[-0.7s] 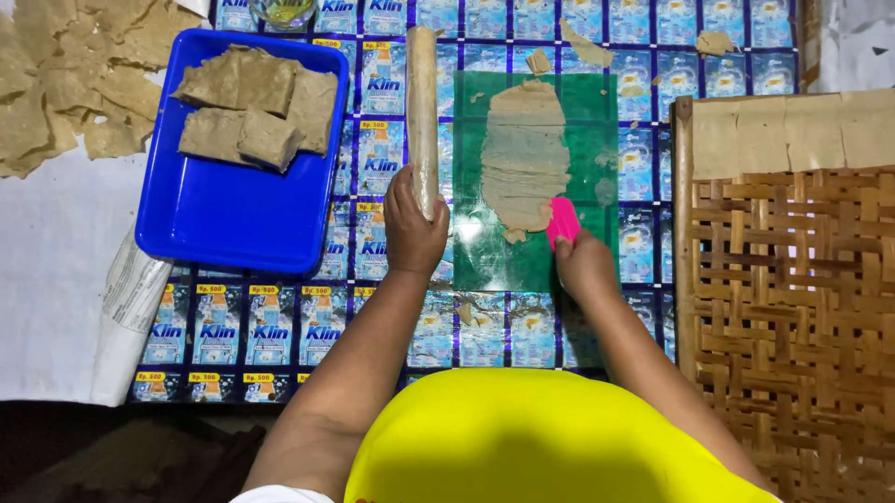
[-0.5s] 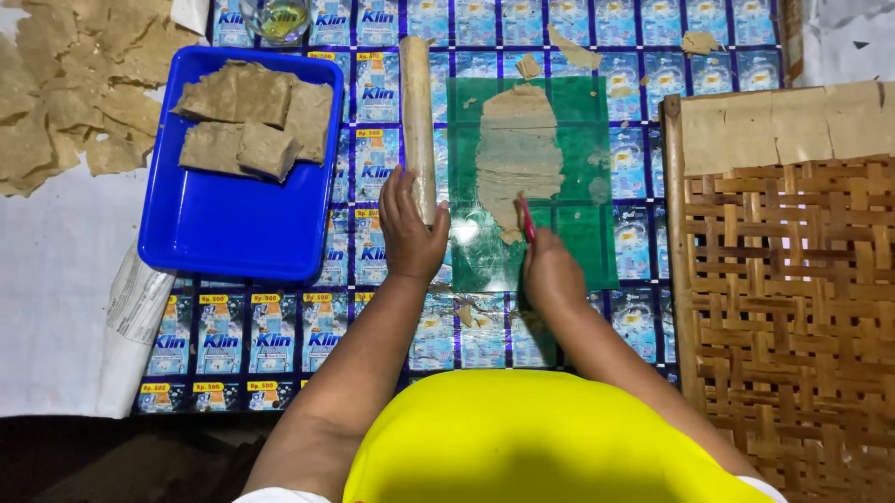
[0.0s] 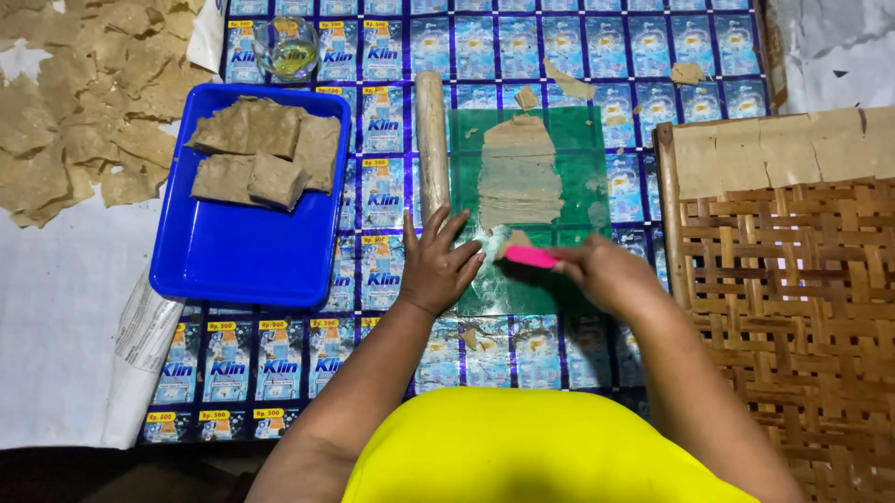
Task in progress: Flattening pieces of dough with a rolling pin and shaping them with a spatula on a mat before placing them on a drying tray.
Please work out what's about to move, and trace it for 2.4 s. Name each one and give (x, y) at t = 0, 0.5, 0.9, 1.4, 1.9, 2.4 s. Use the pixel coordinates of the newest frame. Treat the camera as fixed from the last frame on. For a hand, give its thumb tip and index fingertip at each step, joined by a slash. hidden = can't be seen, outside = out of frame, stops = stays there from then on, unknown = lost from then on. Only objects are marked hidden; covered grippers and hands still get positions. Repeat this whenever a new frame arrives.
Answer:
pink spatula: (536, 258) (581, 135) (546, 110) (610, 143) (565, 219) (561, 213)
small dough scrap: (513, 243) (539, 174) (558, 121) stops
larger flat dough trimming: (517, 136) (517, 136) (505, 119) (513, 113) stops
right hand: (562, 270)/(551, 262) (601, 142)/(596, 136) (567, 111)/(564, 107) (598, 168)/(609, 171) (562, 243)/(572, 247) (558, 236)/(566, 241)

